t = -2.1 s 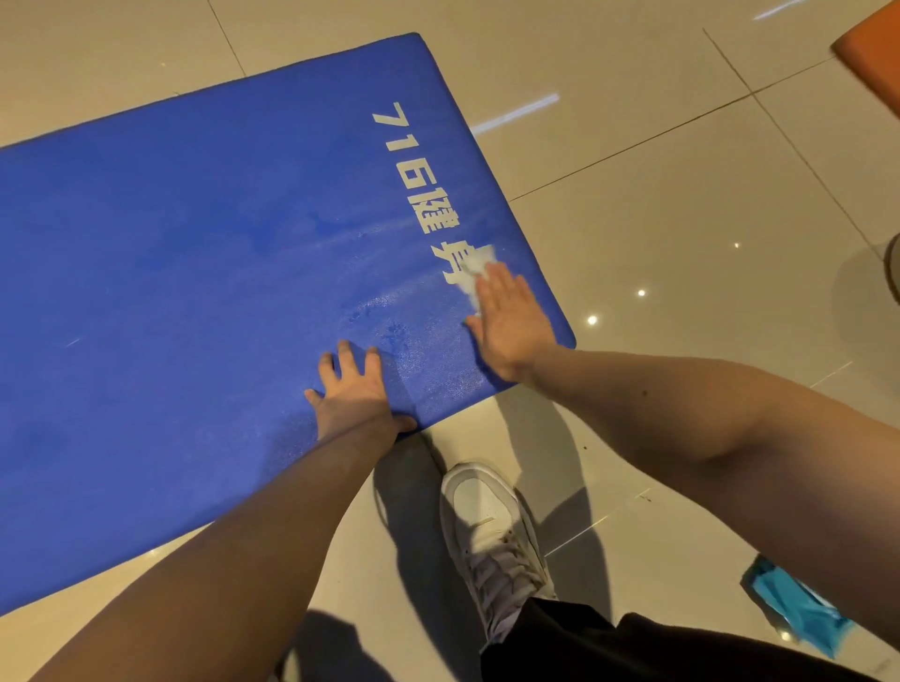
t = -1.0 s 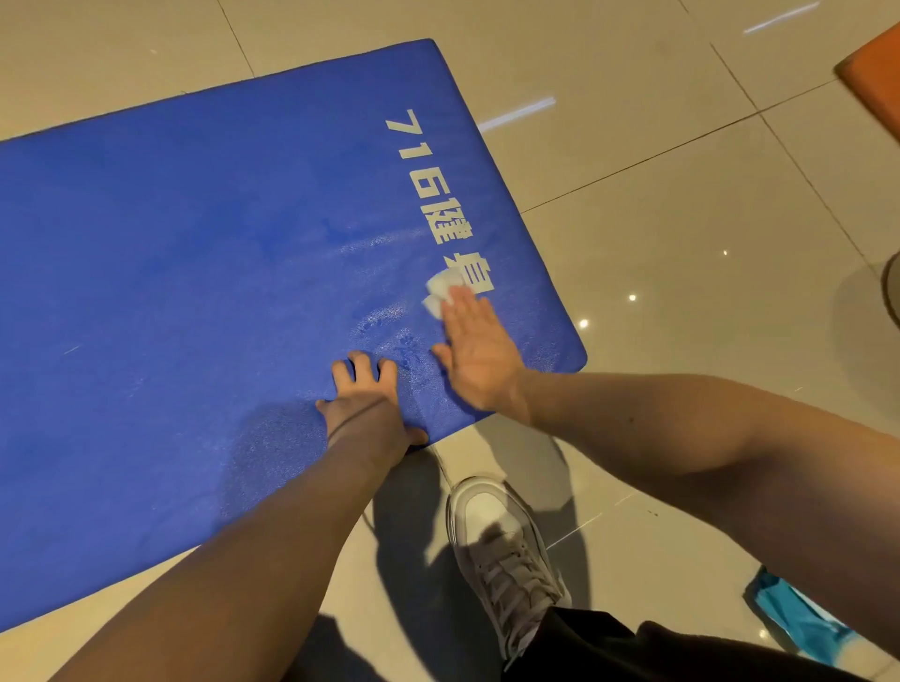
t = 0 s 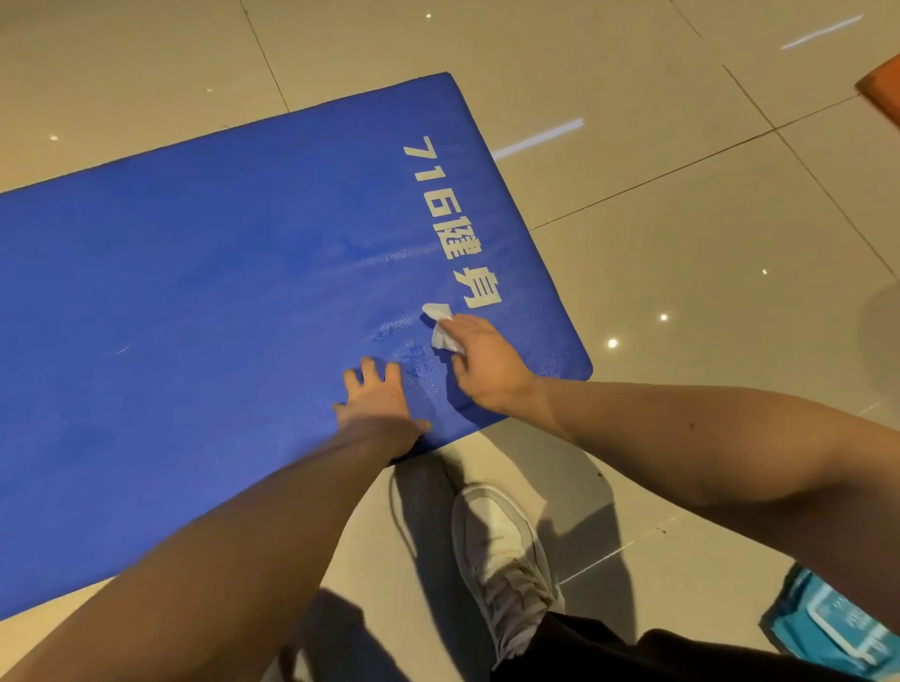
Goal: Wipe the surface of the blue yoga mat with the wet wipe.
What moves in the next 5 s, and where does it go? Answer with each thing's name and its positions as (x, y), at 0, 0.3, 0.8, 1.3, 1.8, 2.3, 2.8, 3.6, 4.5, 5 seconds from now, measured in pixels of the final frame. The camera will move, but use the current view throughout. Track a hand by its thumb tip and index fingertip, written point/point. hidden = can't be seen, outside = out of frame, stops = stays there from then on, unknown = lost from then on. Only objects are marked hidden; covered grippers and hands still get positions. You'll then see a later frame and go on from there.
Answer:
white wet wipe: (443, 328) (454, 352) (467, 378) (476, 320) (485, 275) (493, 267) (460, 263) (494, 225) (483, 202) (475, 190)
left hand: (427, 423)/(391, 375) (413, 357)/(385, 338) (444, 373)/(445, 364) (458, 319)/(452, 324) (451, 291)/(442, 288) (387, 333)/(340, 284) (388, 332)/(338, 278) (393, 338)/(343, 288) (378, 301)/(332, 232) (379, 290)/(332, 237)
right hand: (457, 353)/(445, 319) (466, 355)/(455, 335) (451, 354)/(458, 341) (487, 312)/(504, 308) (498, 265)/(514, 228) (458, 300)/(480, 261) (446, 304)/(456, 262) (474, 255)/(495, 219) (468, 227)/(488, 199) (473, 217)/(480, 191)

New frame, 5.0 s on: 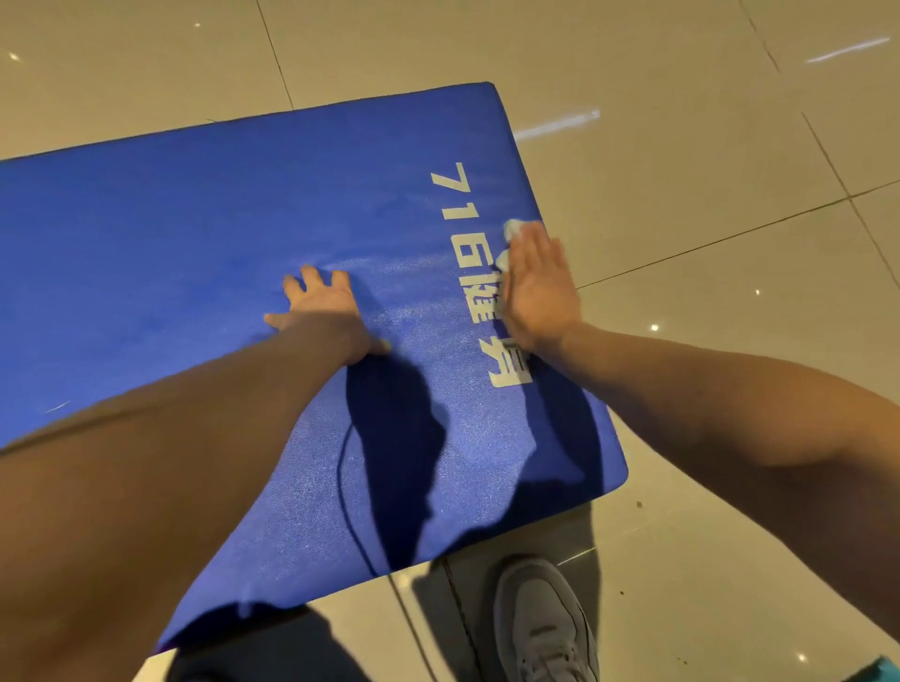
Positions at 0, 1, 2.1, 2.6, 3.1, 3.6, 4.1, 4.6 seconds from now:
white wet wipe: (513, 240) (501, 218) (455, 218) (445, 192) (496, 153) (471, 148) (442, 166) (467, 193)
left hand: (388, 354)/(335, 279) (395, 341)/(342, 257) (392, 318)/(334, 259) (379, 296)/(323, 214) stops
right hand: (509, 274)/(518, 240) (483, 261)/(502, 222) (456, 251)/(452, 214) (431, 226)/(442, 192) (484, 181)/(505, 149) (474, 184)/(476, 141) (462, 136)/(458, 171) (480, 159)/(477, 162)

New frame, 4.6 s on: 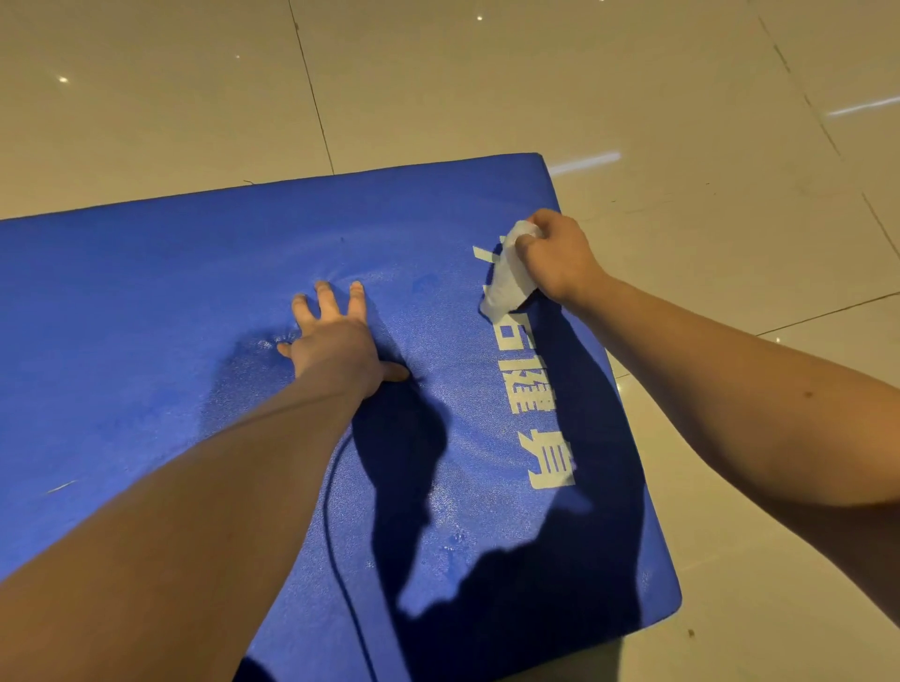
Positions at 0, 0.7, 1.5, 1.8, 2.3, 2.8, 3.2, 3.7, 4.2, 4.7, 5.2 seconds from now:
white wet wipe: (510, 271) (514, 260) (510, 225) (436, 213) (514, 179) (515, 181) (497, 169) (474, 181) (507, 166) (446, 171) (532, 156)
right hand: (527, 239)/(523, 240) (500, 286)/(503, 266) (488, 253)/(501, 219) (458, 260)/(435, 216) (507, 222)/(516, 168) (537, 217)/(510, 198) (500, 188)/(497, 195) (479, 200)/(476, 198) (515, 189)/(506, 186) (466, 207)/(446, 207) (540, 171)/(529, 168)

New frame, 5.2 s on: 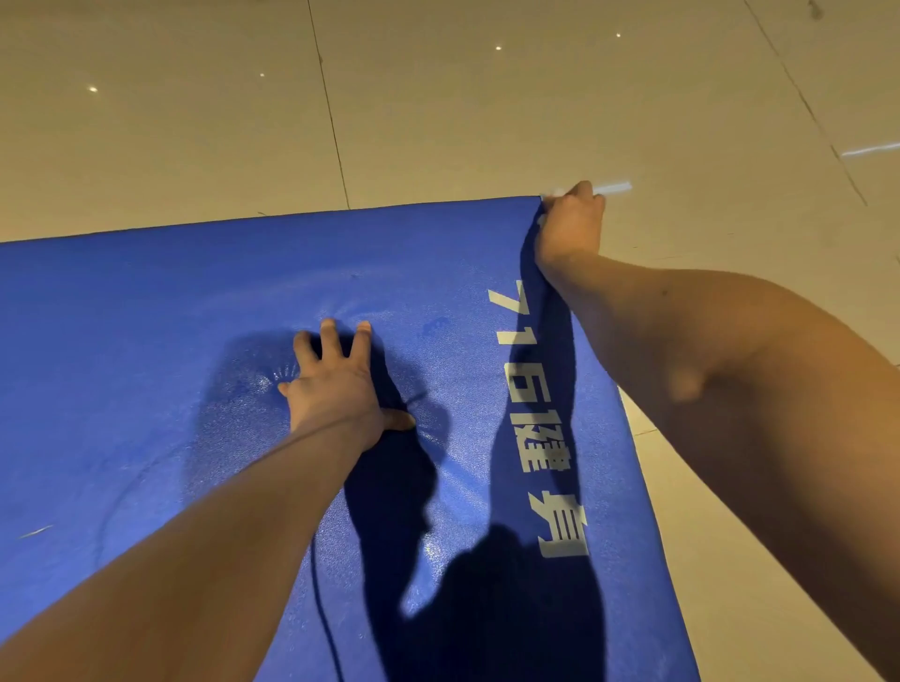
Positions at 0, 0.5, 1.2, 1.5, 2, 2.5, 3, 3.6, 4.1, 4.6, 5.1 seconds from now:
white wet wipe: (553, 198) (479, 215) (516, 236) (514, 224) (471, 210) (332, 240) (411, 235) (440, 254) (478, 275) (379, 315) (343, 358)
left hand: (416, 424)/(363, 323) (417, 425)/(364, 321) (416, 423)/(364, 320) (415, 423)/(362, 320) (413, 420)/(361, 316) (413, 425)/(365, 324) (415, 423)/(363, 320) (414, 422)/(361, 320) (369, 414)/(341, 347) (345, 488)/(304, 380) (344, 489)/(303, 380)
right hand: (560, 215)/(548, 210) (496, 244)/(482, 236) (530, 271)/(516, 275) (512, 247)/(495, 235) (480, 219)/(466, 220) (351, 253)/(340, 255) (416, 258)/(407, 253) (442, 279)/(429, 281) (483, 301)/(462, 298) (402, 351)/(387, 344) (360, 387)/(351, 367)

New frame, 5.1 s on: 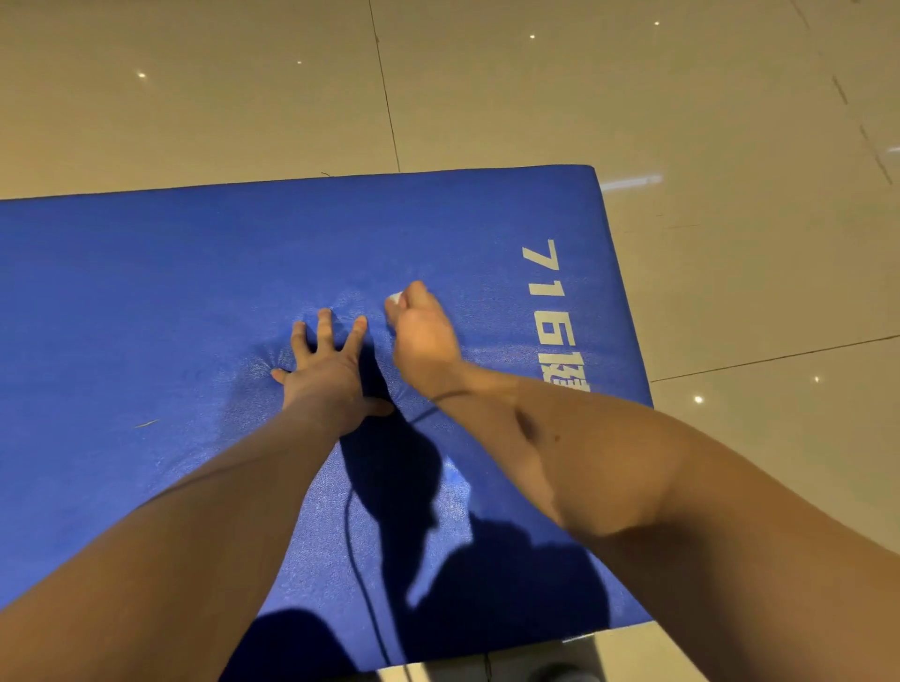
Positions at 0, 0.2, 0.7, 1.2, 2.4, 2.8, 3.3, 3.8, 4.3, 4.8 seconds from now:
white wet wipe: (395, 300) (433, 290) (402, 317) (484, 304) (507, 348) (407, 407) (435, 408) (518, 398) (501, 432) (433, 485)
left hand: (393, 410)/(360, 317) (393, 411)/(360, 317) (393, 412)/(360, 317) (397, 414)/(362, 317) (381, 477)/(339, 379) (378, 498)/(330, 407) (370, 526)/(325, 423) (373, 530)/(325, 424) (375, 571)/(331, 467) (378, 576)/(333, 468)
right hand: (409, 325)/(402, 308) (458, 315)/(444, 307) (414, 352)/(402, 345) (472, 334)/(469, 323) (511, 381)/(503, 363) (431, 437)/(415, 422) (445, 450)/(435, 429) (509, 437)/(505, 411) (510, 472)/(498, 446) (446, 511)/(434, 487)

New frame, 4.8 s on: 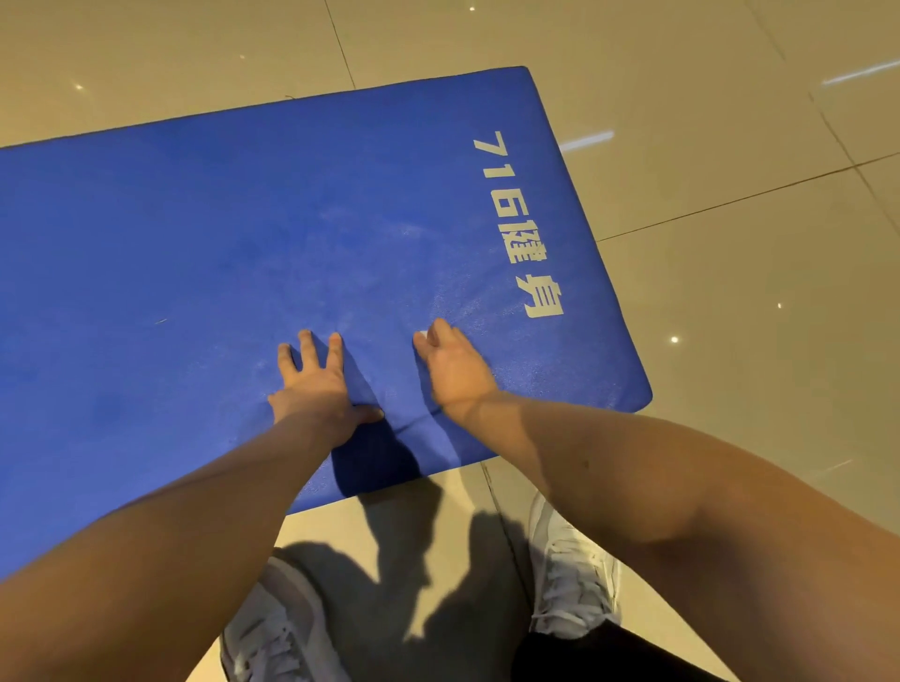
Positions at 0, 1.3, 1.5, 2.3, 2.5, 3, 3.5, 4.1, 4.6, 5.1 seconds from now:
white wet wipe: (423, 335) (436, 371) (510, 347) (521, 384) (464, 417) (510, 415) (385, 457) (432, 445) (463, 454) (588, 417)
left hand: (387, 413)/(335, 333) (397, 450)/(343, 358) (396, 451)/(342, 358) (394, 450)/(343, 358) (395, 449)/(343, 358) (394, 451)/(342, 358) (350, 445)/(331, 366) (331, 447)/(283, 380) (332, 447)/(284, 381) (326, 446)/(291, 390)
right hand: (437, 351)/(424, 339) (436, 390)/(438, 397) (517, 376)/(507, 357) (513, 406)/(508, 399) (473, 452)/(454, 426) (514, 453)/(502, 411) (417, 494)/(392, 461) (462, 461)/(438, 453) (494, 475)/(469, 469) (606, 444)/(584, 425)

